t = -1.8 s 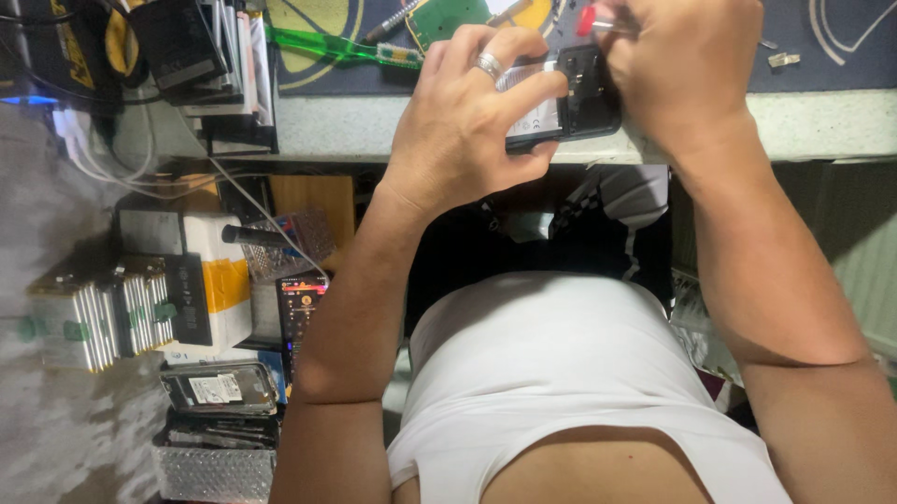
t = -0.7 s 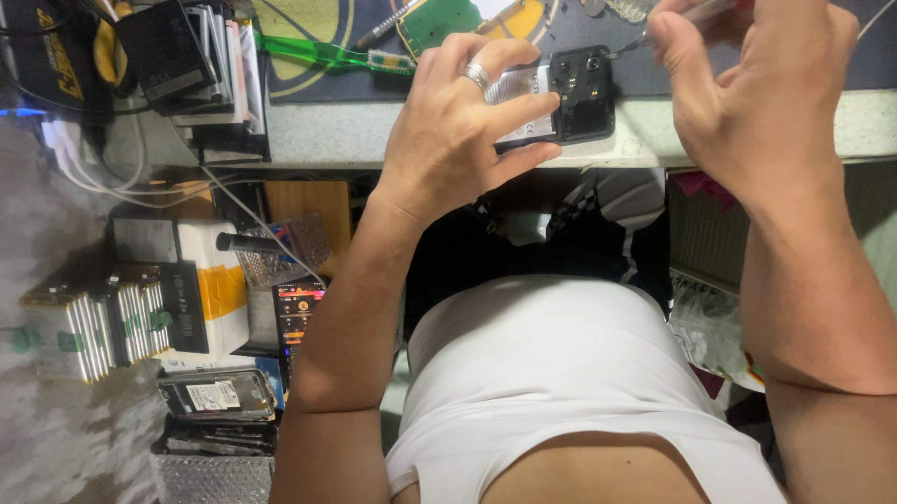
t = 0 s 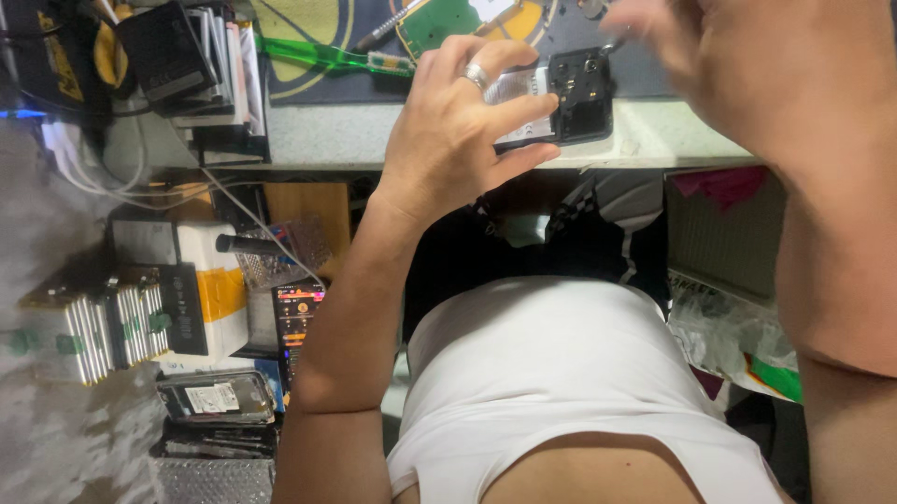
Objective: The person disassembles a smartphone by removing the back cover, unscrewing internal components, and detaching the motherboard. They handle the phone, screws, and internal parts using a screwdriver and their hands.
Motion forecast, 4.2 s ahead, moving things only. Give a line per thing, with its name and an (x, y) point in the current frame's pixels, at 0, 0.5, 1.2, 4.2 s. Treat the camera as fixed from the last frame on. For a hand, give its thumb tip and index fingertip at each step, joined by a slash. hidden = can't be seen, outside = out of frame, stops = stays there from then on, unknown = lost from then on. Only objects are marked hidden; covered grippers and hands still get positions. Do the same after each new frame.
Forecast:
silver screwdriver with red cap: (624, 41) (622, 31) (616, 37) (722, 41)
right hand: (657, 34)/(673, 10) (648, 44)/(666, 21) (648, 39)/(671, 19) (703, 43)/(769, 16)

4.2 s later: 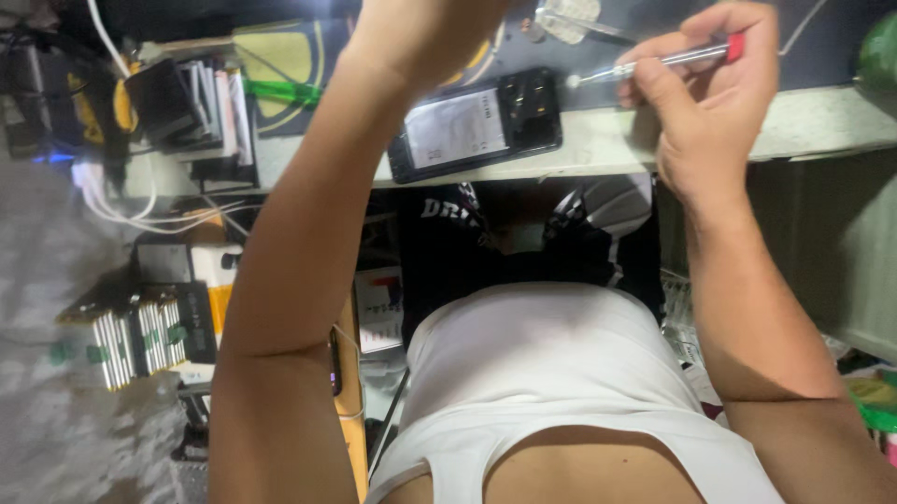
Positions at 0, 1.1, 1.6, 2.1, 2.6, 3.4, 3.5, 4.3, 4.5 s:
silver screwdriver with red cap: (659, 62) (645, 72) (647, 74) (657, 76) (637, 57) (568, 53) (567, 53) (577, 49) (586, 50)
right hand: (642, 65)/(698, 38) (632, 70)/(683, 48) (638, 71)/(685, 44) (648, 79)/(700, 55) (634, 60)/(677, 43) (579, 62)/(578, 68) (575, 61)/(572, 70) (580, 51)/(597, 43) (588, 53)/(611, 41)

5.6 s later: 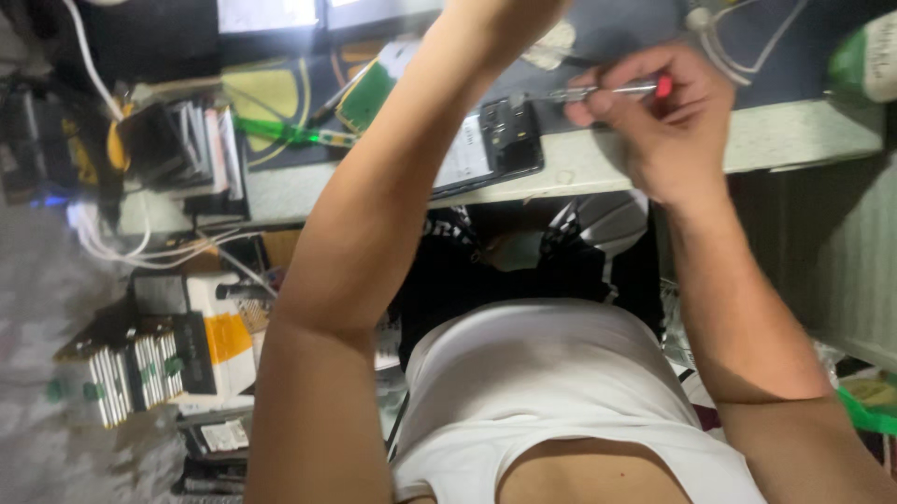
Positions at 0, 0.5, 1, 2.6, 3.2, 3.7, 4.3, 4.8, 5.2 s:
opened smartphone with white battery: (469, 148) (469, 148) (469, 148) (469, 148) (493, 148) stops
silver screwdriver with red cap: (596, 92) (587, 104) (614, 92) (613, 94) (655, 106) (669, 128) (662, 143) (649, 136) (624, 121)
right hand: (595, 95)/(612, 82) (582, 107)/(593, 89) (615, 92)/(634, 81) (617, 94)/(641, 84) (657, 110)/(670, 96) (676, 154)/(706, 112) (660, 161)/(696, 126) (648, 153)/(685, 123) (632, 134)/(651, 108)

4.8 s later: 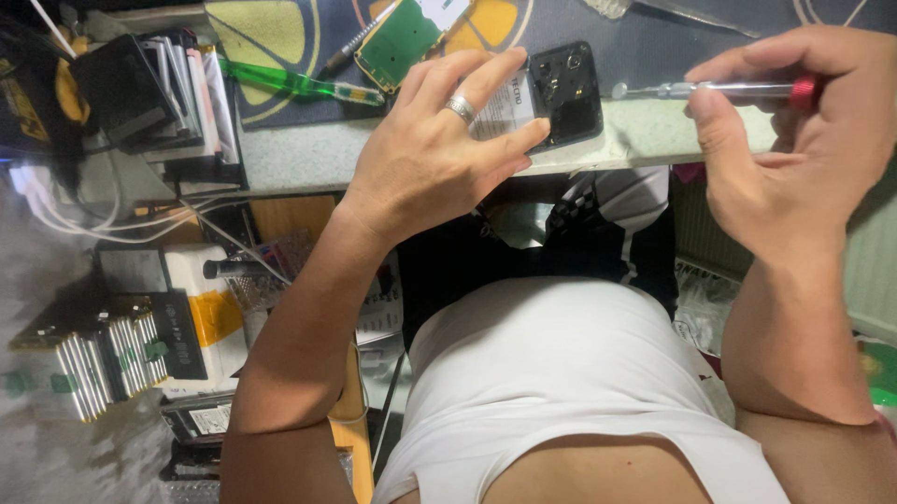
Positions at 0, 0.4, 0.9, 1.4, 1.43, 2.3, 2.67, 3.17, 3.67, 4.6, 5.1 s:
opened smartphone with white battery: (516, 106) (515, 107) (514, 105) (506, 109) (509, 109) (513, 105) (513, 103) (516, 103) (504, 104) (571, 119) (571, 119)
silver screwdriver with red cap: (715, 91) (691, 71) (685, 34) (647, 40) (649, 39) (670, 26) (673, 22) (686, 24) (715, 30) (717, 55) (710, 64)
black motherboard cover: (566, 94) (566, 94) (566, 94) (566, 94) (566, 94) (566, 94) (579, 89) (588, 95) (570, 98) outside hidden
left hand: (515, 164)/(533, 130) (515, 166)/(533, 132) (515, 167)/(533, 133) (518, 165)/(533, 131) (517, 165)/(533, 131) (514, 166)/(534, 135) (514, 165)/(550, 128) (512, 158)/(560, 117) (512, 160)/(535, 106) (648, 34)/outside unknown
right hand: (710, 112)/(764, 74) (696, 88)/(730, 53) (656, 53)/(669, 47) (631, 55)/(650, 27) (628, 60)/(651, 25) (644, 52)/(667, 25) (648, 48)/(676, 17) (674, 55)/(696, 35) (702, 60)/(729, 40) (698, 56)/(758, 38) (689, 69)/(746, 51)

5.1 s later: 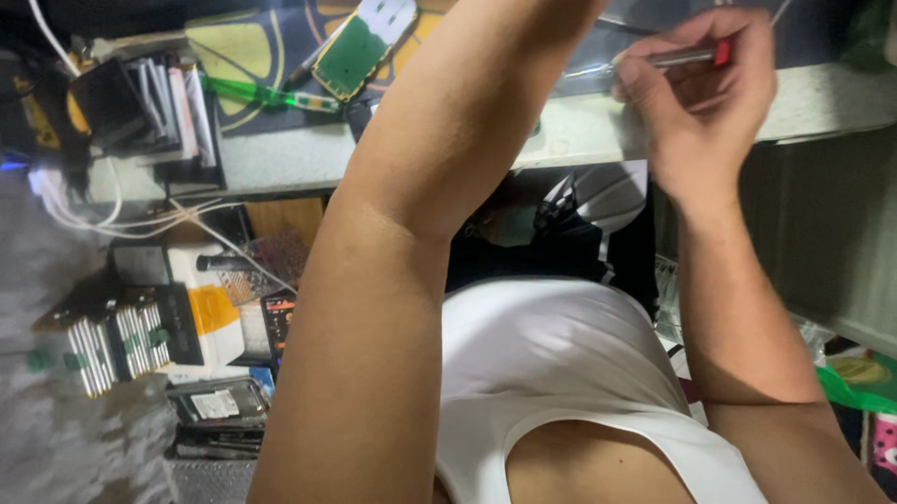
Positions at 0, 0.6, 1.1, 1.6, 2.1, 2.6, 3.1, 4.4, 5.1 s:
opened smartphone with white battery: (359, 118) (359, 118) (465, 105) (463, 102) (462, 101) (470, 100) (477, 66) (481, 43) (480, 49)
silver screwdriver with red cap: (653, 62) (625, 63) (622, 62) (608, 62) (606, 61) (623, 51) (617, 34) outside outside
right hand: (635, 67)/(686, 48) (649, 81)/(691, 54) (642, 70)/(682, 51) (630, 70)/(659, 55) (623, 62)/(661, 43) (633, 62)/(678, 48) (645, 46)/(679, 40) (662, 23)/(655, 23) (491, 29)/outside

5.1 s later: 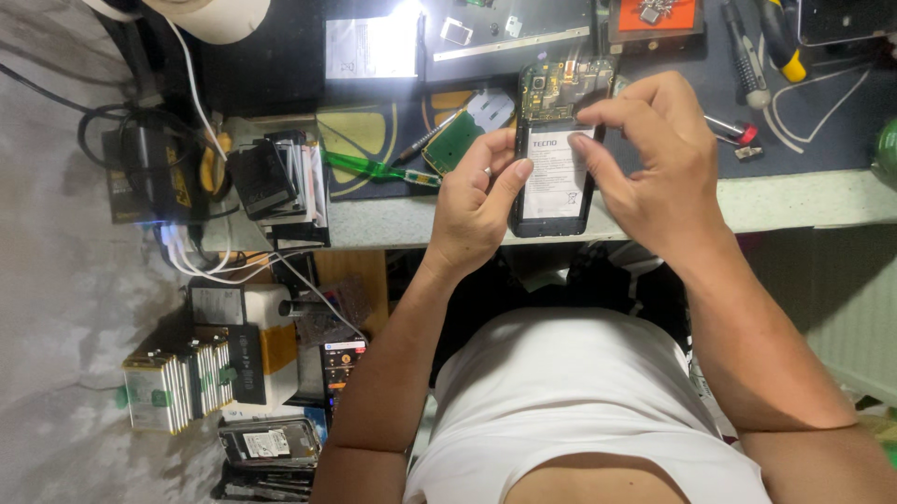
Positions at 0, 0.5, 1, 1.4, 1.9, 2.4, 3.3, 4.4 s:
opened smartphone with white battery: (559, 151) (561, 154) (565, 153) (566, 159) (568, 162) (562, 163) (540, 161) (546, 161)
thin metal pry tool: (654, 121) (654, 121) (654, 121) (654, 121) (654, 121) (654, 121) (664, 123) (735, 122)
left hand: (526, 164)/(532, 137) (529, 169)/(535, 139) (528, 169)/(534, 139) (530, 171)/(538, 144) (534, 174)/(540, 148) (531, 174)/(535, 143) (510, 164)/(515, 145) (517, 167)/(519, 151)
right hand: (579, 143)/(591, 124) (581, 131)/(596, 128) (606, 122)/(617, 120) (630, 116)/(639, 92) (623, 120)/(632, 94) (674, 103)/(690, 85) (685, 144)/(683, 132) (694, 124)/(721, 121)

